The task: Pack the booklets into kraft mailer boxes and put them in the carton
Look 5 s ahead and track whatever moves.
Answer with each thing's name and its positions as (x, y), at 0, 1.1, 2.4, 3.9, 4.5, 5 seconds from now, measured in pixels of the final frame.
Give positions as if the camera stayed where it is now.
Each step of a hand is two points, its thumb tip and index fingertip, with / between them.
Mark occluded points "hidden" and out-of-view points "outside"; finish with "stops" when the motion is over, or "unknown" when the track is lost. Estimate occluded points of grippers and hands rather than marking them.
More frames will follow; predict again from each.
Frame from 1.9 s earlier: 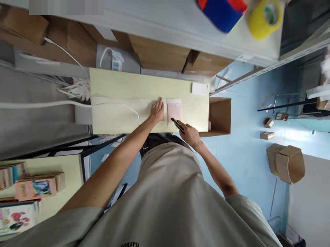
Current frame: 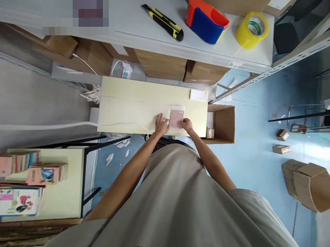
pink booklet in white foam wrap: (176, 119) (187, 112) (168, 119) (111, 96) (115, 99) (115, 99)
left hand: (169, 126)/(169, 121) (185, 113)/(181, 117) (169, 124)/(166, 116) (101, 111)/(103, 107) (66, 175)/(68, 169) outside
right hand: (180, 122)/(181, 122) (195, 116)/(197, 118) (170, 117)/(170, 123) (107, 104)/(116, 108) (97, 144)/(107, 142) (23, 236)/(47, 214)

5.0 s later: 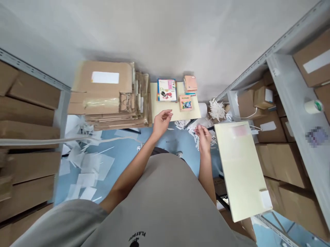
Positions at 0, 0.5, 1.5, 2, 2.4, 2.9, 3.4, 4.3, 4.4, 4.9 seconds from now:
small kraft mailer box with white labels: hidden hidden (107, 101) (104, 91) (106, 92) (110, 97) (124, 103) (195, 130) (200, 134) (238, 168)
large flattened kraft box with white label: (101, 88) (101, 88) (98, 83) (62, 52) (71, 60) (77, 62) (89, 68) (103, 80) (103, 80) hidden
left hand: (171, 115)/(172, 111) (92, 101)/(93, 97) (101, 109)/(101, 98) (42, 79)/(36, 64) (52, 87)/(52, 72) (59, 91)/(62, 73) (71, 93)/(79, 80) (171, 112)/(175, 101) (183, 114)/(186, 104) (241, 150)/(235, 143)
right hand: (198, 125)/(196, 126) (112, 112)/(118, 116) (109, 100)/(115, 107) (121, 110)/(125, 114) (123, 107)/(125, 112) (128, 109)/(134, 114) (141, 106)/(144, 111) (218, 159)/(217, 161) (225, 165)/(223, 166) (252, 197)/(250, 194)

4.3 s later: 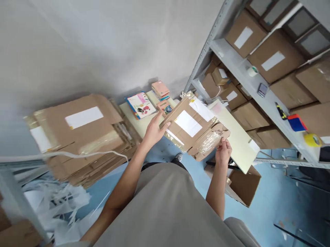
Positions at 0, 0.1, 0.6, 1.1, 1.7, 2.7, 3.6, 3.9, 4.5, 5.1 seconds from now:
small kraft mailer box with white labels: (195, 127) (200, 128) (230, 136) (238, 132) (240, 130) (240, 133) (239, 134) (237, 135) stops
left hand: (169, 123)/(165, 112) (180, 120)/(176, 110) (231, 123)/(223, 120) (234, 118)/(232, 117) (237, 115)/(237, 116) (247, 121)/(239, 122) (241, 126)/(238, 124) (242, 127)/(237, 123) (239, 127)/(239, 125) (242, 125)/(238, 125)
right hand: (223, 138)/(221, 140) (228, 139)/(226, 141) (251, 150)/(249, 149) (254, 143)/(251, 145) (256, 141)/(252, 140) (258, 138)/(249, 139) (256, 140)/(254, 139) (256, 138)/(253, 139) (254, 138)/(250, 138) (252, 140)/(247, 140)

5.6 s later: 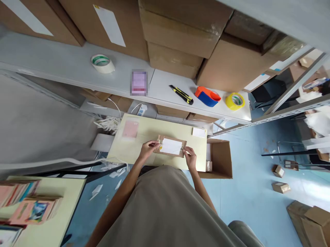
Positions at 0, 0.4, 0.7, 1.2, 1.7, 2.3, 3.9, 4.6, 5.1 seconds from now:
blue and orange tape dispenser: (208, 97) (208, 97) (208, 97) (203, 97) (172, 131) (158, 148) (159, 144) (156, 146) (179, 148)
left hand: (161, 143)/(158, 144) (166, 138)/(165, 136) (190, 115)/(191, 111) (185, 122)/(186, 121) (167, 143)/(168, 143) (148, 137)/(153, 140) unknown
right hand: (183, 150)/(182, 148) (189, 144)/(188, 141) (207, 109)/(210, 103) (200, 104)/(204, 103) (168, 139)/(173, 135) (158, 156)/(165, 151) (157, 144)/(170, 149) (155, 148)/(167, 150) (176, 148)/(184, 150)

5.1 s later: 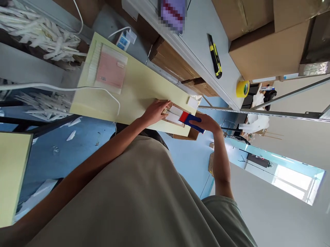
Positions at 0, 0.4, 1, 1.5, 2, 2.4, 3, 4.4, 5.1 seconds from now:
small kraft mailer box with white labels: (174, 114) (174, 112) (172, 113) (171, 112) (172, 113) (174, 112) (196, 117) (185, 115) (170, 108)
blue and orange tape dispenser: (192, 121) (187, 119) (193, 123) (203, 130) (187, 123) (182, 121) (227, 94) (231, 80) (231, 80)
left hand: (166, 115)/(172, 103) (168, 109)/(165, 104) (167, 104)/(164, 106) (164, 104)/(162, 106) (163, 105)/(161, 107) (164, 103)/(161, 106) (225, 106)/(231, 96) (167, 107)/(164, 111) (149, 117)/(152, 116)
right hand: (189, 121)/(193, 123) (183, 119)/(190, 124) (193, 124)/(196, 128) (204, 130)/(206, 133) (189, 126)/(191, 126) (184, 125)/(184, 125) (224, 103)/(226, 99) (192, 118)/(186, 116) (176, 126)/(174, 121)

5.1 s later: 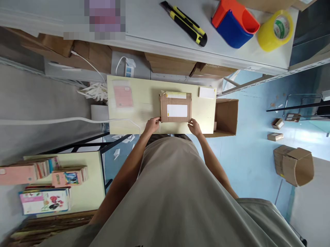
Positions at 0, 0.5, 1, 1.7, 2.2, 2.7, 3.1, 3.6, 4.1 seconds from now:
pink booklet in white foam wrap: (123, 96) (123, 96) (123, 96) (123, 96) (124, 93) (130, 101) (172, 105) (186, 98) (181, 106)
small kraft mailer box with white labels: (175, 107) (178, 104) (181, 103) stops
left hand: (158, 122)/(163, 120) (161, 107)/(159, 98) (161, 112)/(159, 105) (122, 103)/(117, 100) (128, 103)/(124, 99) (110, 102)/(122, 104) (163, 107)/(164, 107) (178, 94)/(180, 92) (177, 103)/(181, 102)
right hand: (190, 124)/(188, 119) (193, 111)/(196, 103) (191, 116)/(196, 106) (130, 103)/(133, 102) unknown

